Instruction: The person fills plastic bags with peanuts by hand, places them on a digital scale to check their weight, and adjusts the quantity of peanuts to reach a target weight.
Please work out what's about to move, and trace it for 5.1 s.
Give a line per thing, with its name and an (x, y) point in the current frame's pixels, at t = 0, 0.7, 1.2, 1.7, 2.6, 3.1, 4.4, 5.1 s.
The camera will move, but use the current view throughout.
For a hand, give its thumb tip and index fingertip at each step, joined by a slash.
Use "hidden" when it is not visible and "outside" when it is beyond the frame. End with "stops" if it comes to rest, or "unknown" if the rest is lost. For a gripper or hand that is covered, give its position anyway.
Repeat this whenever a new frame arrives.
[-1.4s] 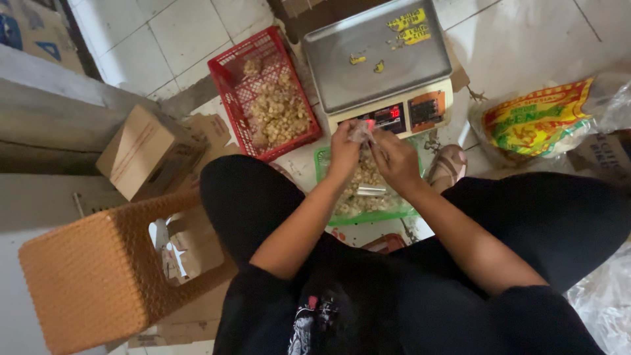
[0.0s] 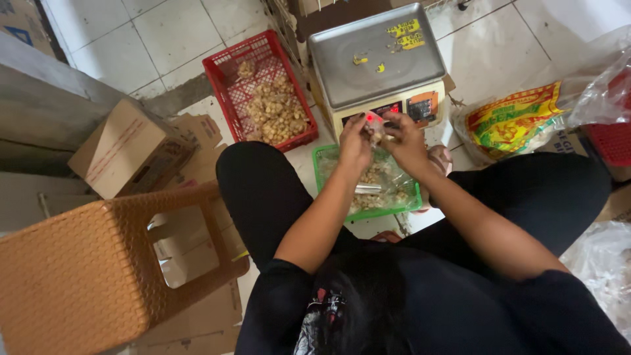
clear plastic bag of peanuts: (376, 128) (378, 122) (379, 123) (381, 122) (381, 120) (382, 104) (321, 126) (361, 114)
left hand: (362, 118)/(361, 114) (368, 119)/(369, 117) (370, 122)/(371, 119) (370, 123)/(371, 122) (368, 124)/(369, 121) (352, 123)/(354, 121) (311, 123)/(313, 127) (348, 114)/(349, 112)
right hand: (379, 140)/(384, 114) (394, 120)/(393, 111) (399, 112)/(390, 105) (397, 111)/(390, 102) (398, 102)/(392, 97) (444, 64)/(441, 60) (341, 176)/(349, 179) (373, 108)/(369, 106)

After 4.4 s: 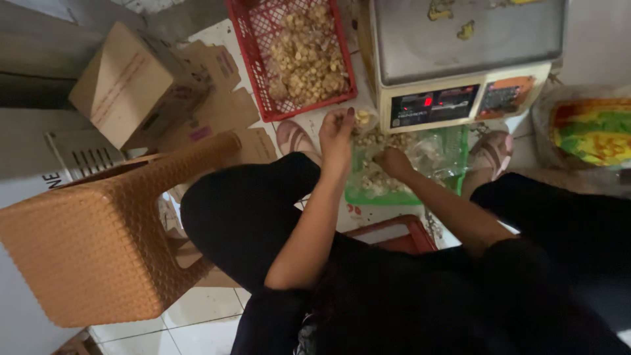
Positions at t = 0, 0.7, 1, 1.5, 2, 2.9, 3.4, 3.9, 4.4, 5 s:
clear plastic bag of peanuts: (363, 119) (424, 127) (436, 131) (449, 134) (462, 155) (434, 145) (455, 142) (492, 121) (477, 129) (465, 143)
left hand: (350, 113)/(351, 117) (404, 118)/(406, 114) (428, 121)/(430, 118) (452, 141)/(444, 115) (449, 150)/(450, 125) (432, 135)/(431, 136) (429, 129)/(427, 127) (432, 133)/(432, 121) (429, 124)/(436, 120) (427, 125)/(437, 121)
right hand: (372, 159)/(381, 164) (445, 130)/(440, 123) (436, 136)/(464, 122) (454, 131)/(448, 119) (459, 134)/(462, 128) (452, 169)/(431, 161) (475, 151)/(462, 140) (545, 107)/(533, 105) (516, 140)/(507, 132) (493, 153)/(487, 145)

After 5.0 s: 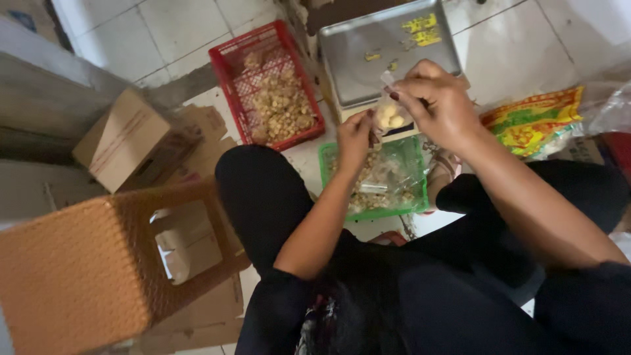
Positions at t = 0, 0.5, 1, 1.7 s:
clear plastic bag of peanuts: (390, 109) (389, 101) (397, 98) (372, 124)
right hand: (396, 90)/(392, 88) (402, 81)/(394, 73) (440, 62)/(435, 61) (397, 152)/(397, 128)

